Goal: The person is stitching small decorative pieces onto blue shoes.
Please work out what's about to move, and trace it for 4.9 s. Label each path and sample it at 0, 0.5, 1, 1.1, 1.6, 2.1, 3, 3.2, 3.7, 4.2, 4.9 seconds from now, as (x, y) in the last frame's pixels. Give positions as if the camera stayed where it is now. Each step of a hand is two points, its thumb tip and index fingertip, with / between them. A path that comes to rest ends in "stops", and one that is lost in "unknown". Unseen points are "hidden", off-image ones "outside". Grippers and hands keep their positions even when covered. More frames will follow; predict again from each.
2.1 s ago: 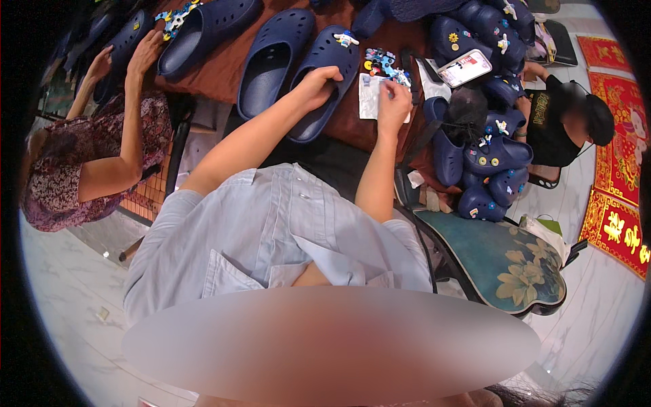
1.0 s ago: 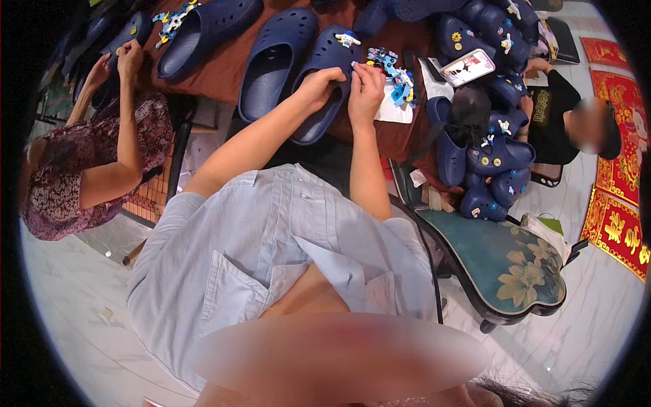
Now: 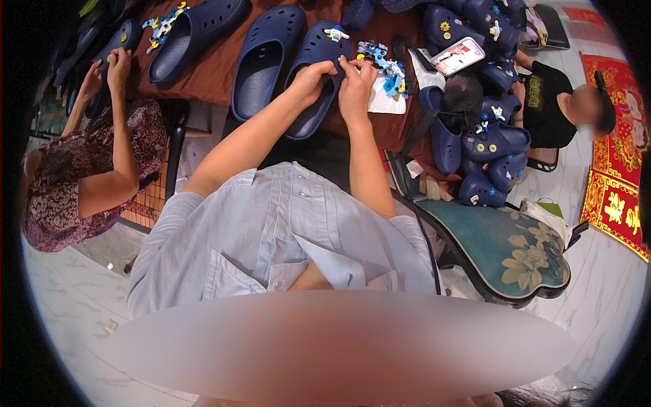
pink and blue shoe charm: hidden hidden hidden hidden hidden (368, 61) (309, 41) hidden hidden hidden (312, 41)
left hand: (334, 69)/(334, 67) (334, 70)/(336, 68) (335, 71)/(336, 66) (335, 71)/(336, 66) (335, 70)/(335, 67) (333, 59)/(334, 56) (337, 63)/(338, 57) (339, 62)/(340, 62) (330, 55)/(331, 51) (331, 69)/(334, 61) (267, 122)/(276, 113)
right hand: (349, 77)/(342, 60) (351, 89)/(349, 74) (395, 93)/(403, 80) (394, 92)/(402, 77) (401, 93)/(411, 84) (372, 65)/(375, 61) (319, 47)/(317, 43) (320, 50)/(317, 47) (300, 48)/(304, 47) (313, 48)/(315, 40) (346, 84)/(346, 77)

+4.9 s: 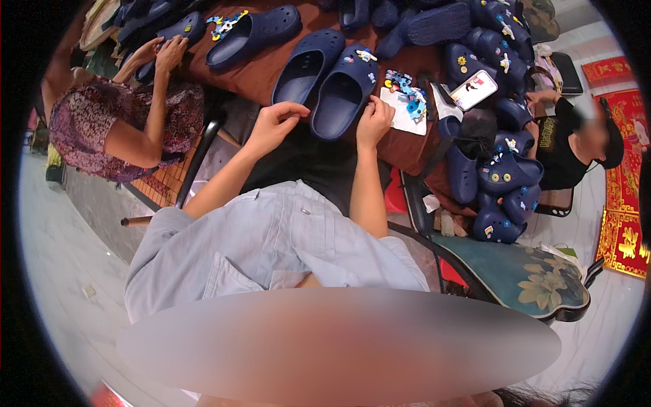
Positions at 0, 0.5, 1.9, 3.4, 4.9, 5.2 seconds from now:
left hand: (299, 118)/(308, 112) (295, 121)/(305, 111) (331, 71)/(338, 56) (326, 83)/(338, 64) stops
right hand: (373, 105)/(373, 98) (373, 106)/(373, 101) (391, 95)/(396, 93) (357, 96)/(360, 89) (358, 89)/(360, 92) (357, 91)/(361, 92)

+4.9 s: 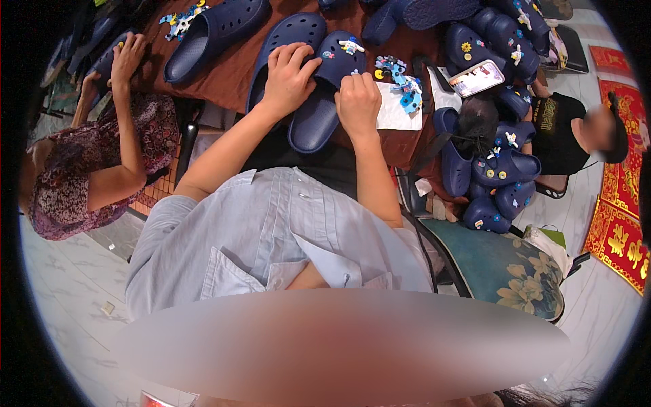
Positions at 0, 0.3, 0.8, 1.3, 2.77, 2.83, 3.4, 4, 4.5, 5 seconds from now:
right hand: (343, 88)/(346, 91) (343, 88)/(347, 90) (342, 93)/(355, 90) (448, 83)/(449, 85) (440, 80)/(441, 83) (441, 81)/(442, 83) (451, 81)/(451, 82) (441, 83)/(441, 84) (452, 81)/(451, 82) (444, 79)/(445, 80)

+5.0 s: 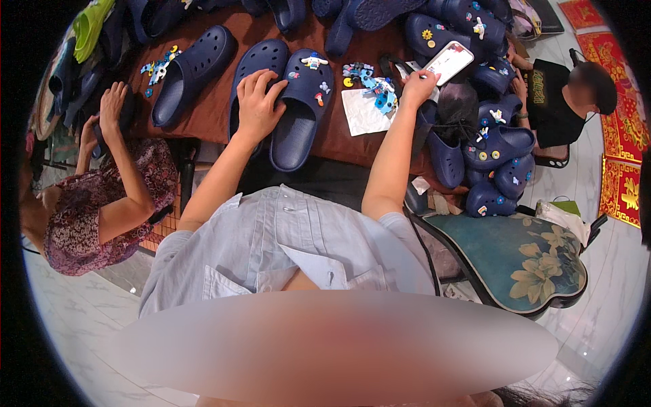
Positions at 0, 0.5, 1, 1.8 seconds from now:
right hand: (416, 73)/(417, 74) (408, 66)/(411, 65) (402, 58)/(405, 57) (403, 58)/(405, 57)

